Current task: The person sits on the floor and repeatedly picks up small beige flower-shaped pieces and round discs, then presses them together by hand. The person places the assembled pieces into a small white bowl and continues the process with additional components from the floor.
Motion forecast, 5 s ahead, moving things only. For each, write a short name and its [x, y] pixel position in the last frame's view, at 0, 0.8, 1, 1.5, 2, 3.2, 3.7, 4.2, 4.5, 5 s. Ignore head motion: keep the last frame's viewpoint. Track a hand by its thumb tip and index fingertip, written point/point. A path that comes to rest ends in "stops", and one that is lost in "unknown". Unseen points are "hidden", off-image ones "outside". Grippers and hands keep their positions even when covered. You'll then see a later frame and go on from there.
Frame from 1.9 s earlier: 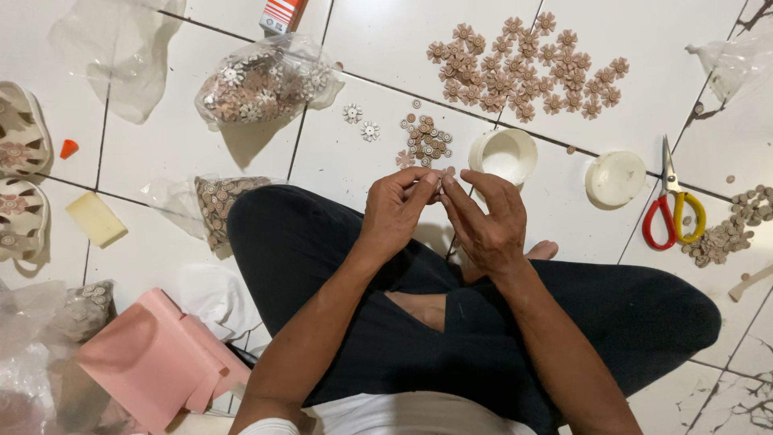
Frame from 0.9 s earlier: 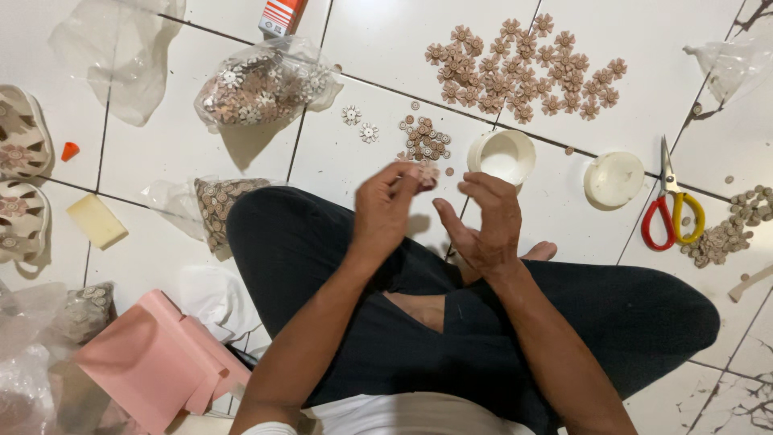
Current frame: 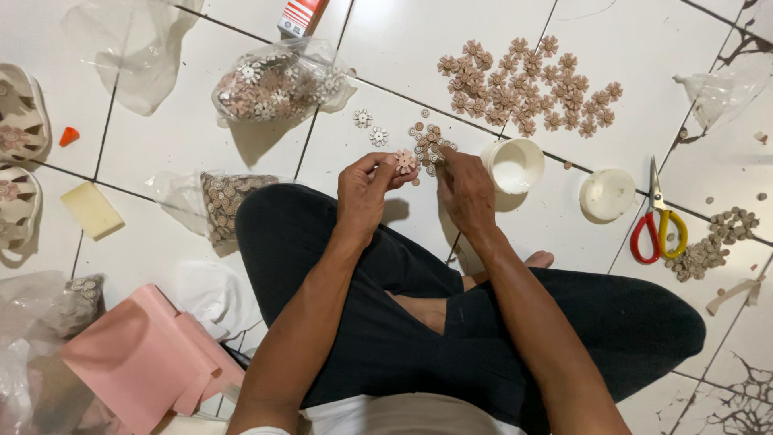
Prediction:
beige flower-shaped piece: [405, 161] [415, 166] [417, 173] [421, 173] [427, 173] hidden [435, 189] stops
left hand: [393, 158]/[406, 161] [403, 163]/[416, 164] [410, 167]/[422, 169] [412, 169]/[424, 168] [412, 167]/[427, 167] [393, 154]/[406, 155] [424, 181]/[427, 183] [426, 184]/[427, 179] [419, 178]/[425, 177] [427, 188]/[427, 191]
right hand: [436, 166]/[439, 143] [444, 171]/[462, 145] [433, 174]/[449, 148] [428, 181]/[448, 151] [437, 178]/[453, 148] [443, 185]/[455, 158] [452, 185]/[464, 156] [436, 194]/[452, 159] [448, 185]/[461, 154] [449, 183]/[457, 156]

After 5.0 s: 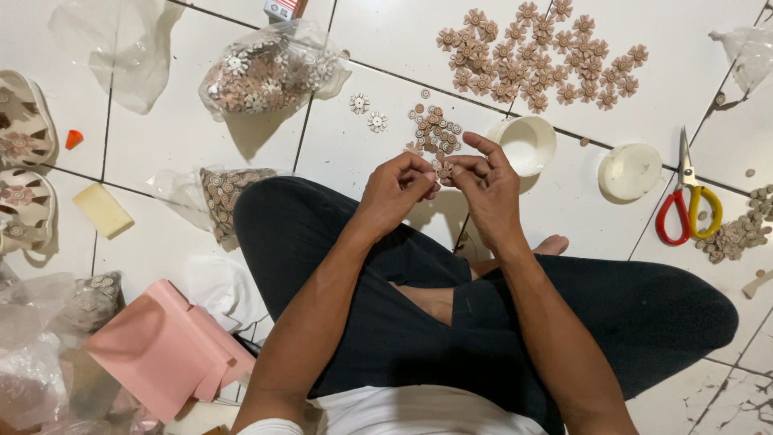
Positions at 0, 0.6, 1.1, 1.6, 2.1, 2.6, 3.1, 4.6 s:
beige flower-shaped piece: [442, 170] [438, 174] [437, 175] [517, 108] hidden hidden hidden hidden
left hand: [432, 174]/[433, 177] [439, 178]/[438, 181] [437, 176]/[436, 181] [430, 169]/[428, 154] [419, 162]/[420, 155] [373, 126]/[382, 145] [385, 124]/[385, 125] [404, 148]/[411, 143]
right hand: [455, 168]/[464, 138] [450, 173]/[465, 135] [451, 171]/[467, 135] [533, 99]/[564, 52] [598, 68]/[623, 22] [490, 139]/[493, 109] [411, 146]/[407, 112] [480, 159]/[500, 144]

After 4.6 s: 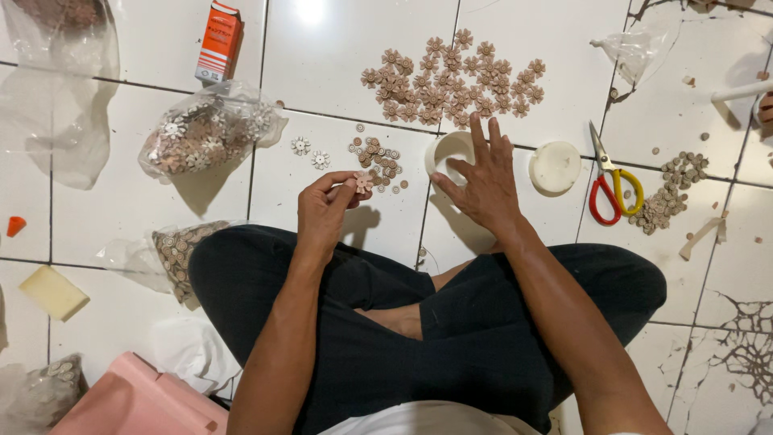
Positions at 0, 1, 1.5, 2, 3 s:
beige flower-shaped piece: [362, 182] [379, 181] [379, 188] [383, 187] [364, 174]
left hand: [356, 179]/[362, 173] [374, 183]/[379, 176] [376, 187]/[384, 180] [377, 189]/[382, 184] [356, 175]/[365, 171]
right hand: [429, 177]/[446, 160] [403, 203]/[383, 183] [402, 206]/[382, 182] [419, 201]/[403, 185] [413, 186]/[410, 160]

